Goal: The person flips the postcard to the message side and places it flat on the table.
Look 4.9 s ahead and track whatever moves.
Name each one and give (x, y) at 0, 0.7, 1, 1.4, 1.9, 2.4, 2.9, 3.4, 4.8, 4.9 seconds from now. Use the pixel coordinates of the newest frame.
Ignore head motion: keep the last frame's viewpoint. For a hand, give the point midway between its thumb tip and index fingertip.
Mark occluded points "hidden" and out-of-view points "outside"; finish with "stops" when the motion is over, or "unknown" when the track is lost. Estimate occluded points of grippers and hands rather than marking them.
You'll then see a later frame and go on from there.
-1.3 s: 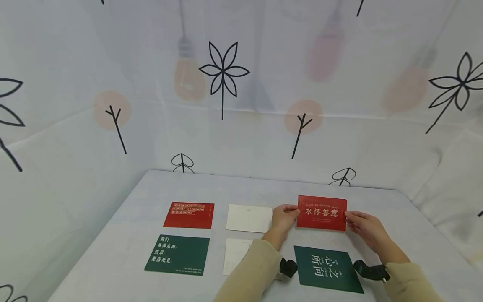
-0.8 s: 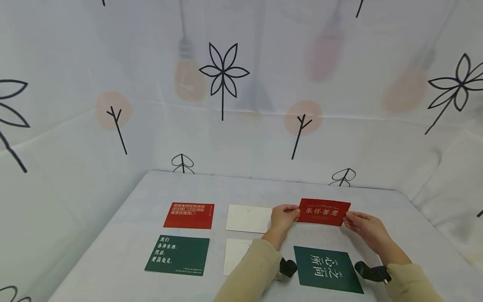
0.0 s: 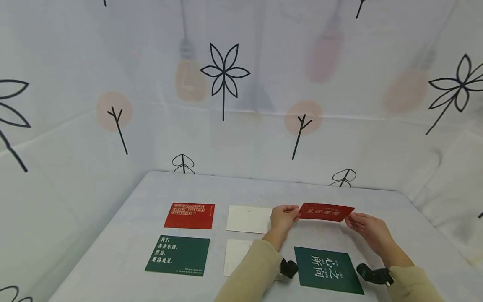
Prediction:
red postcard with four large characters: (325, 212) (326, 212) (324, 213) (324, 214) (324, 215) (324, 215) (324, 218) (321, 220) (317, 225) (317, 225)
left hand: (307, 210) (306, 209) (305, 209) (305, 209) (305, 210) (307, 210) (306, 213) (304, 216) (303, 224) (304, 223)
right hand: (358, 214) (359, 214) (357, 214) (355, 213) (355, 216) (357, 216) (357, 218) (353, 221) (350, 228) (350, 228)

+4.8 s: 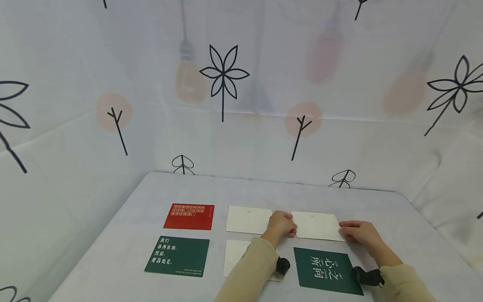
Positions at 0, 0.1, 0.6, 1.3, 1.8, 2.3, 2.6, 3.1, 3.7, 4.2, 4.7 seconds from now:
left hand: (303, 224) (303, 224) (305, 223) (306, 228) (310, 234) (309, 240) (309, 244) (309, 250) (308, 254) (306, 252) (311, 254)
right hand: (349, 229) (349, 228) (352, 226) (355, 233) (356, 241) (358, 249) (360, 254) (363, 260) stops

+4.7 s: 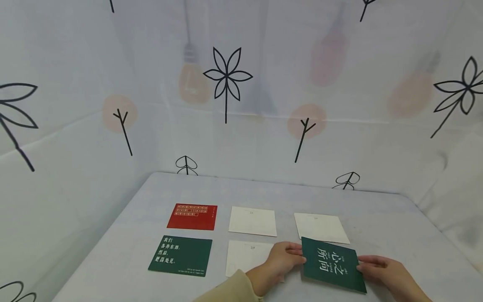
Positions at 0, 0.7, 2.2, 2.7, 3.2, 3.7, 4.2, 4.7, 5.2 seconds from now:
green postcard with four large characters: (332, 264) (332, 258) (335, 253) (334, 258) (333, 260) (334, 264) (334, 267) stops
right hand: (363, 265) (368, 261) (372, 255) (367, 255) (368, 258) (368, 263) (366, 269) (366, 270) unknown

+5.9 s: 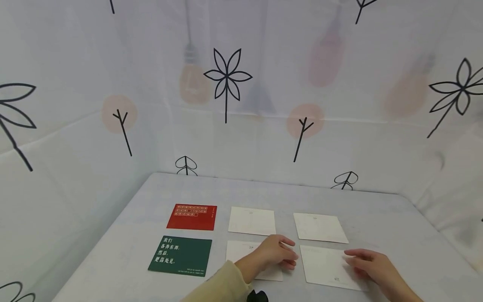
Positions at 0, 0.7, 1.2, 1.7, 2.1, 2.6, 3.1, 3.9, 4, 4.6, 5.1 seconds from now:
left hand: (304, 254) (293, 252) (279, 244) (266, 240) (258, 237) (245, 232) (232, 226) (211, 225) (209, 224) (191, 215) (182, 212)
right hand: (353, 258) (334, 248) (318, 241) (304, 238) (295, 236) (284, 236) (273, 234) (256, 231) (255, 231) (247, 230) (240, 226)

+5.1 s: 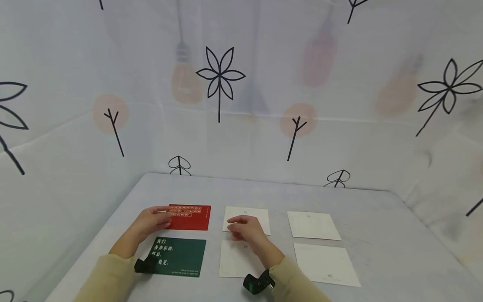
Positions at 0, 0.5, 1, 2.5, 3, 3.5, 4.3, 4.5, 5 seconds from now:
red postcard with small boxed characters: (186, 217) (186, 217) (186, 217) (187, 211) (186, 210) stops
left hand: (175, 212) (168, 210) (166, 210) (170, 211) (167, 208) (165, 206) (166, 204) (165, 204) (167, 207)
right hand: (234, 226) (227, 221) (220, 215) (215, 213) (215, 212) (215, 208) stops

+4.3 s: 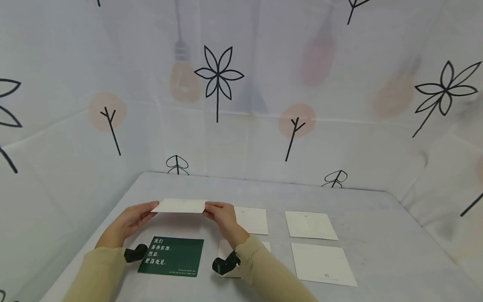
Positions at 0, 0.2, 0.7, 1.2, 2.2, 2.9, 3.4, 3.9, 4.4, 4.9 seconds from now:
red postcard with small boxed characters: (181, 206) (181, 206) (181, 208) (182, 210) (182, 216) stops
left hand: (164, 203) (162, 204) (165, 207) (165, 211) (165, 215) (161, 218) (160, 225) (158, 233) (154, 242) (154, 245)
right hand: (212, 206) (211, 207) (212, 207) (212, 211) (213, 217) (211, 222) (211, 228) (210, 238) (208, 242) (208, 242)

